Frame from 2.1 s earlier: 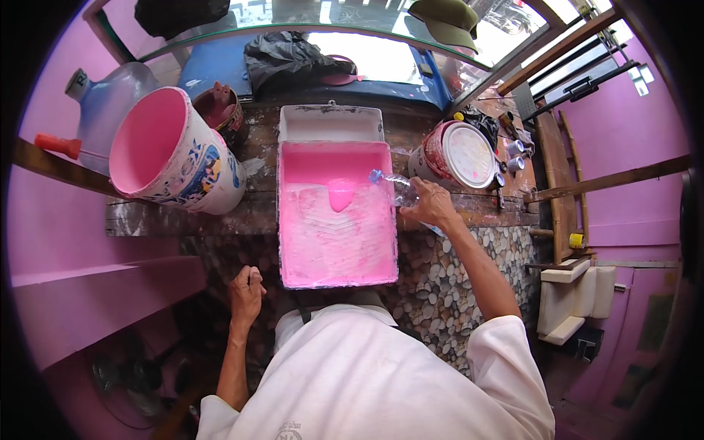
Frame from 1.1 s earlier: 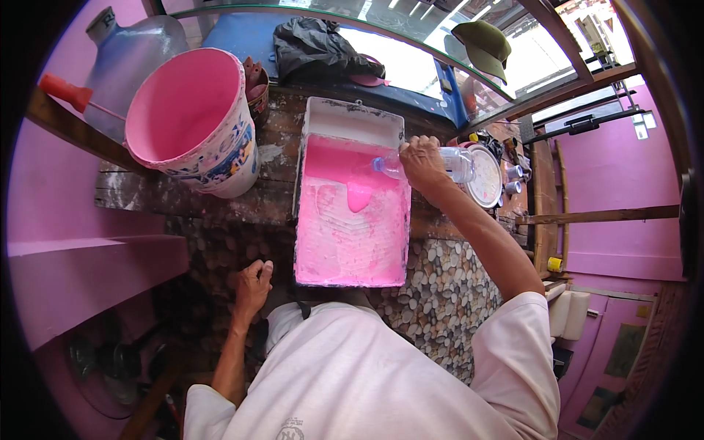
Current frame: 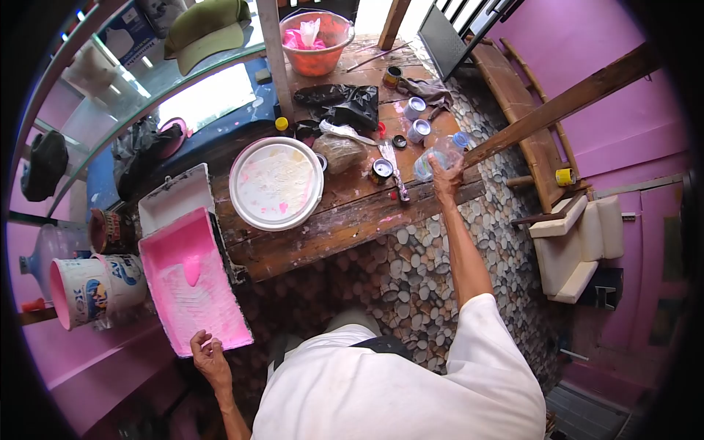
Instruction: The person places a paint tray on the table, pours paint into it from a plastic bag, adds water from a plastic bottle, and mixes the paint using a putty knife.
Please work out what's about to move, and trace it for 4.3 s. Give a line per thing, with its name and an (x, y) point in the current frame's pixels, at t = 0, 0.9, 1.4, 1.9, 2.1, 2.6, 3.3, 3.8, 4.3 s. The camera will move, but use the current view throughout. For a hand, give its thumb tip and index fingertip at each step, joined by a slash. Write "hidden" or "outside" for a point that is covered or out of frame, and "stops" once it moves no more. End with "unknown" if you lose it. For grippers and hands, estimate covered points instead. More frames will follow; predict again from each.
clear plastic water bottle: (440, 157) (438, 137) (442, 138) (405, 145) (406, 154) stops
paint-stained putty knife: (394, 170) (394, 170) (394, 170) (394, 170) (396, 173) (416, 185) (206, 311) (187, 284) (188, 280)
pink paint tray: (192, 283) (192, 283) (192, 283) (192, 283) (192, 283) (198, 287) (210, 280) (205, 283) (203, 285)
left hand: (214, 340)/(205, 332) (234, 336)/(226, 329) (233, 347)/(224, 339) (223, 347)/(217, 338) (215, 347)/(207, 340) (171, 351)/(163, 347) (167, 335)/(168, 326) (161, 334)/(167, 322) (160, 332)/(165, 321)
right hand: (430, 156)/(452, 151) (406, 177)/(429, 175) (430, 145)/(455, 142) (404, 174)/(419, 160) (396, 189)/(406, 181) (417, 188)/(414, 190) (218, 337)/(213, 321) (189, 308)/(189, 293) (188, 302)/(190, 289)

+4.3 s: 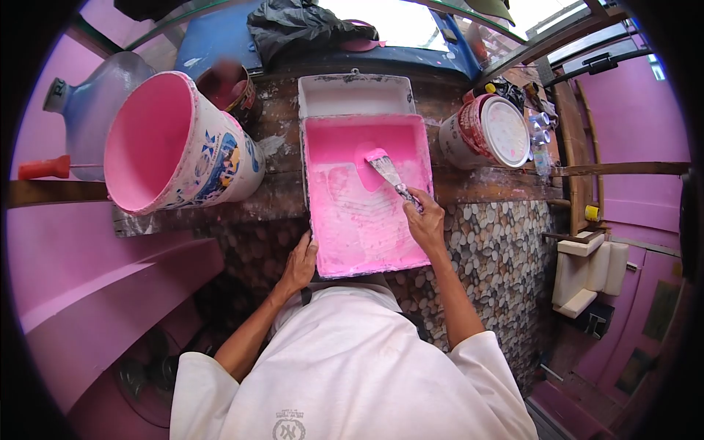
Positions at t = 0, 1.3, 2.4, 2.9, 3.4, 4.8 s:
paint-stained putty knife: (395, 181) (384, 169) (350, 167) (349, 167) (366, 176) (407, 170)
left hand: (314, 241)/(314, 227) (315, 242)/(311, 221) (314, 246)/(316, 224) (316, 252)/(316, 224) (319, 263)/(315, 230) (315, 246)/(312, 232)
right hand: (409, 204)/(411, 191) (390, 188)/(395, 172) (362, 182)/(364, 166) (360, 185)/(362, 168) (377, 189)/(380, 174) (410, 189)/(416, 177)

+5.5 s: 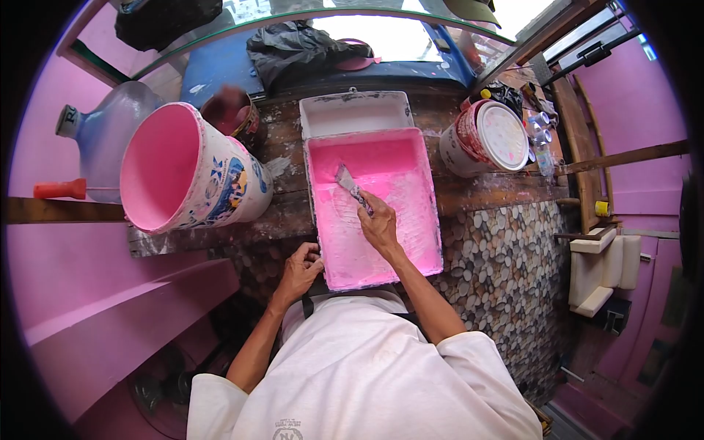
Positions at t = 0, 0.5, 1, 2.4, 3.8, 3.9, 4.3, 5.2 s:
paint-stained putty knife: (353, 189) (344, 190) (384, 195) (408, 192) (385, 184) (374, 190) (369, 186) (357, 189)
left hand: (323, 261)/(320, 250) (323, 261)/(320, 251) (323, 261)/(320, 250) (323, 260)/(320, 250) (324, 242)/(312, 218) (324, 233)/(311, 209) (324, 230)/(316, 207) (324, 231)/(319, 211)
right hand: (361, 205)/(364, 189) (362, 210)/(362, 192) (394, 219)/(397, 203) (414, 210)/(419, 196) (390, 200)/(394, 187) (378, 205)/(381, 193) (371, 200)/(373, 187) (360, 200)/(362, 185)

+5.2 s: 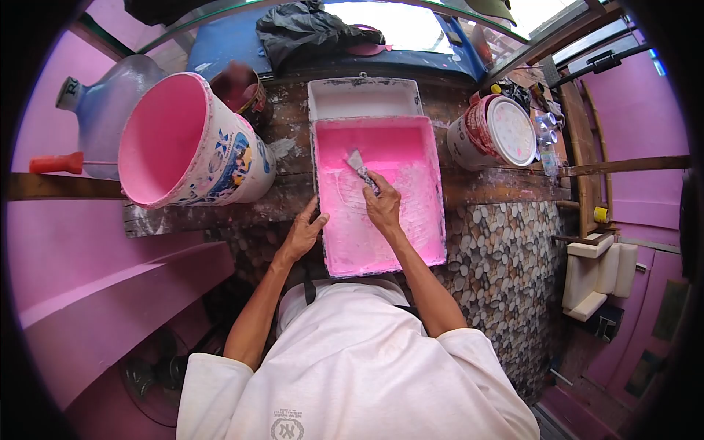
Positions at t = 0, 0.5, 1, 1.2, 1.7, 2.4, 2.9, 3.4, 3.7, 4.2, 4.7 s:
paint-stained putty knife: (364, 174) (368, 175) (398, 171) (393, 170) (408, 176) (420, 168) (377, 172) (365, 169) stops
right hand: (366, 185)/(369, 170) (371, 188)/(374, 172) (396, 186)/(400, 174) (397, 191)/(398, 179) (410, 191)/(414, 180) (425, 181)/(429, 168) (378, 183)/(382, 171) (368, 184)/(370, 172) (368, 181)/(368, 175) (373, 179)/(371, 177) (374, 182)/(372, 179)

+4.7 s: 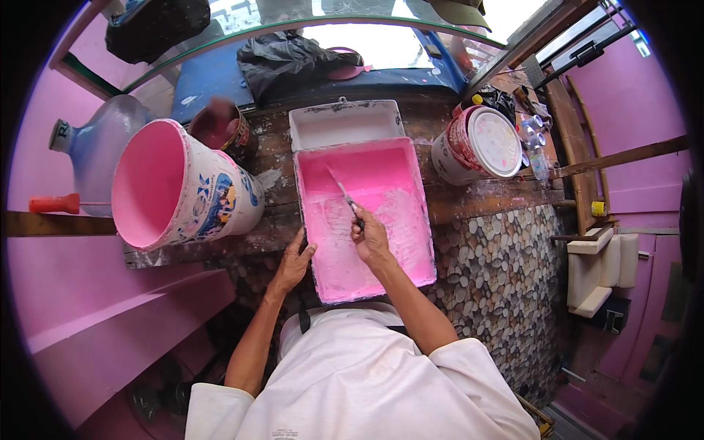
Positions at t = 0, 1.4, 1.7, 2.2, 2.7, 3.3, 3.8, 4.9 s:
paint-stained putty knife: (348, 199) (392, 194) (387, 192) (409, 188) (370, 205) (353, 201) (344, 207) (370, 203)
left hand: (316, 244)/(310, 224) (317, 244)/(309, 224) (317, 244)/(310, 223) (316, 244)/(308, 223) (316, 244)/(309, 224) (316, 245)/(309, 223) (315, 245)/(309, 223) (312, 247)/(317, 245)
right hand: (358, 209)/(356, 205) (399, 210)/(401, 197) (392, 207)/(395, 193) (413, 208)/(419, 193) (374, 218)/(378, 205) (359, 215)/(361, 202) (359, 227)/(360, 211) (375, 217)/(379, 205)

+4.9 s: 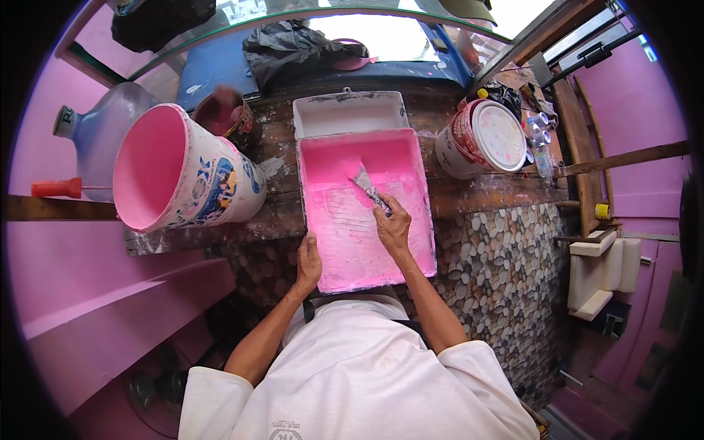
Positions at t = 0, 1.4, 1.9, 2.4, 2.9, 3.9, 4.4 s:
paint-stained putty knife: (372, 192) (402, 211) (406, 223) (400, 211) (397, 242) (379, 206) (393, 203)
right hand: (377, 206)/(381, 194) (408, 233)/(413, 217) (416, 244)/(420, 233) (412, 247)/(407, 226) (410, 273)/(405, 257) (392, 233)/(391, 216) (398, 228)/(397, 215)

